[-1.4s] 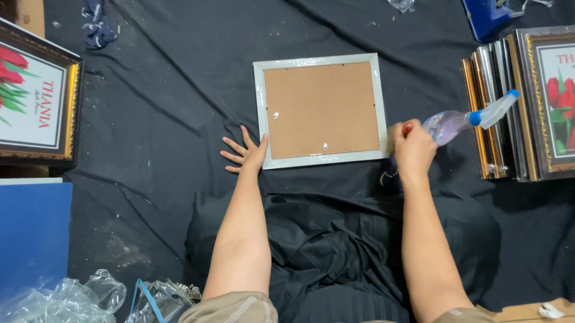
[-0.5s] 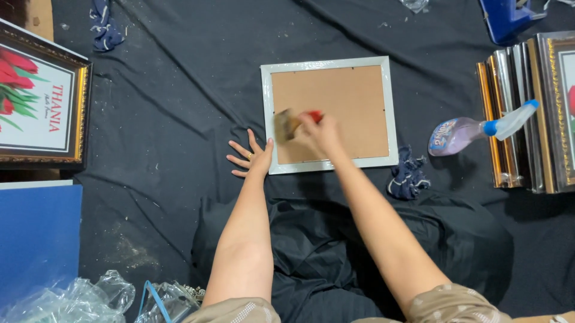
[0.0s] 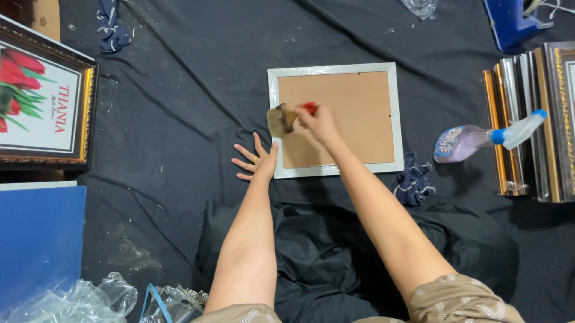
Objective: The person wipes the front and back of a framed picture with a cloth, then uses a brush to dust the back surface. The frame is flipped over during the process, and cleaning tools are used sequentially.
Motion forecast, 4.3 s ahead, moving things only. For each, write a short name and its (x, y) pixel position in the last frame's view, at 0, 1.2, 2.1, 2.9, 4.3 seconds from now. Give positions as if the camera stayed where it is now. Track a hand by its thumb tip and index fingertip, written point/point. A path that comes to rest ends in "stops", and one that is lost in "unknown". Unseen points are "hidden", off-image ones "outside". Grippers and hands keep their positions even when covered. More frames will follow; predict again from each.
paintbrush with red-tipped wooden handle: (290, 116) (351, 74) (388, 88) (308, 153) (422, 144)
left hand: (275, 144)/(254, 135) (278, 145)/(255, 136) (281, 142)/(254, 134) (269, 139)/(256, 133) (288, 149)/(255, 135)
right hand: (294, 108)/(298, 115) (355, 60)/(363, 62) (393, 79)/(397, 79) (308, 151)/(311, 153) (390, 174)/(401, 162)

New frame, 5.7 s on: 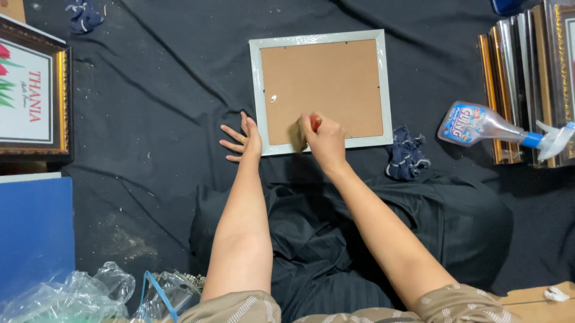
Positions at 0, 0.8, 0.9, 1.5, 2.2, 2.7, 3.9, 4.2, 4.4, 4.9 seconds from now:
paintbrush with red-tipped wooden handle: (305, 129) (281, 55) (279, 59) (272, 55) (263, 15) (280, 31) (382, 29) (388, 69) (387, 49) (398, 89)
right hand: (305, 117)/(312, 131) (279, 36)/(287, 59) (279, 42)/(287, 65) (267, 57)/(274, 59) (262, 10)/(268, 17) (281, 43)/(280, 32) (380, 18)/(388, 23) (387, 59)/(398, 64) (392, 40)/(398, 45) (400, 85)/(405, 84)

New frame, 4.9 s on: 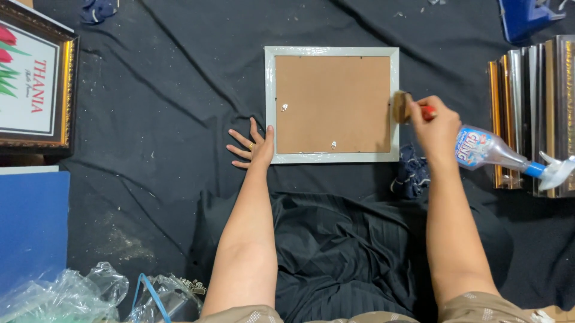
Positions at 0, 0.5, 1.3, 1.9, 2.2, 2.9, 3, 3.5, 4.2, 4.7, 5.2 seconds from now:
paintbrush with red-tipped wooden handle: (411, 109) (405, 156) (359, 143) (306, 139) (428, 135) (331, 110) (377, 108) (285, 91) (353, 66) (325, 52) (395, 57)
right hand: (413, 105)/(417, 105) (406, 150)/(410, 151) (352, 148)/(354, 142) (312, 138)/(316, 134) (427, 128)/(433, 132) (339, 101)/(344, 105) (392, 97)/(395, 107) (290, 84)/(291, 86) (356, 59)/(358, 58) (332, 38)/(336, 43) (399, 60)/(399, 55)

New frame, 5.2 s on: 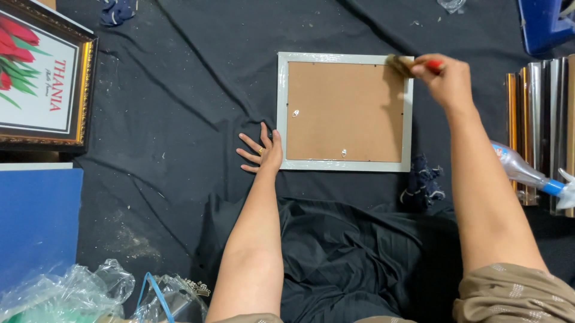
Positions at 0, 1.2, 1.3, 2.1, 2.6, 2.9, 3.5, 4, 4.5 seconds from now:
paintbrush with red-tipped wooden handle: (411, 66) (357, 118) (358, 152) (313, 115) (299, 97) (299, 57) (302, 118) (383, 65) (290, 95)
right hand: (415, 69)/(416, 63) (364, 131)/(358, 120) (356, 159)/(355, 151) (314, 133)/(309, 121) (299, 91)/(299, 85) (304, 66)/(300, 57) (299, 108)/(307, 116) (398, 54)/(399, 64) (300, 85)/(301, 93)

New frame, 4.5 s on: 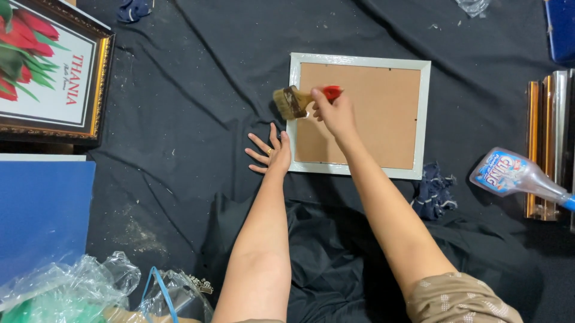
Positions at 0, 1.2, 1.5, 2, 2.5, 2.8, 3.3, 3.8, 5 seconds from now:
paintbrush with red-tipped wooden handle: (304, 99) (384, 136) (346, 150) (378, 164) (437, 164) (380, 171) (433, 174) (322, 156) (312, 112)
left hand: (284, 133)/(271, 126) (284, 133)/(272, 126) (283, 133)/(271, 126) (284, 133)/(272, 125) (285, 132)/(273, 125) (286, 131)/(274, 125) (285, 131)/(272, 124) (286, 149)/(284, 138) (267, 135)/(274, 132)
right hand: (314, 89)/(314, 97) (393, 134)/(395, 139) (352, 146)/(354, 153) (389, 160)/(392, 174) (439, 162)/(443, 160) (378, 173)/(383, 172) (430, 177)/(436, 175) (327, 150)/(330, 151) (316, 125)/(311, 115)

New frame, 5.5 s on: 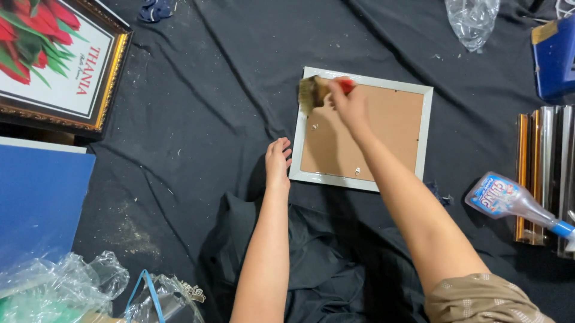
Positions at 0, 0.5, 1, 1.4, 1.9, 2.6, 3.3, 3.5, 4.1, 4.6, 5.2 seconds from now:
paintbrush with red-tipped wooden handle: (323, 90) (431, 102) (348, 150) (423, 185) (428, 187) (379, 184) (409, 160) (423, 116) (433, 85) (432, 87) (394, 85)
left hand: (280, 140)/(286, 139) (286, 139)/(291, 139) (290, 148)/(285, 148) (297, 160)/(292, 159) (288, 162)/(283, 158) (384, 193)/(387, 189) (424, 161)/(409, 155) (429, 125)/(423, 124) (437, 91)/(436, 88) (435, 81)/(431, 82) (404, 78)/(392, 84)
right hand: (328, 83)/(330, 89) (433, 92)/(437, 97) (353, 144)/(354, 155) (426, 182)/(423, 186) (438, 185)/(441, 185) (401, 201)/(391, 196) (457, 162)/(440, 161) (449, 160)/(434, 160) (439, 160)/(424, 160) (437, 159)/(421, 161) (430, 159)/(418, 160)

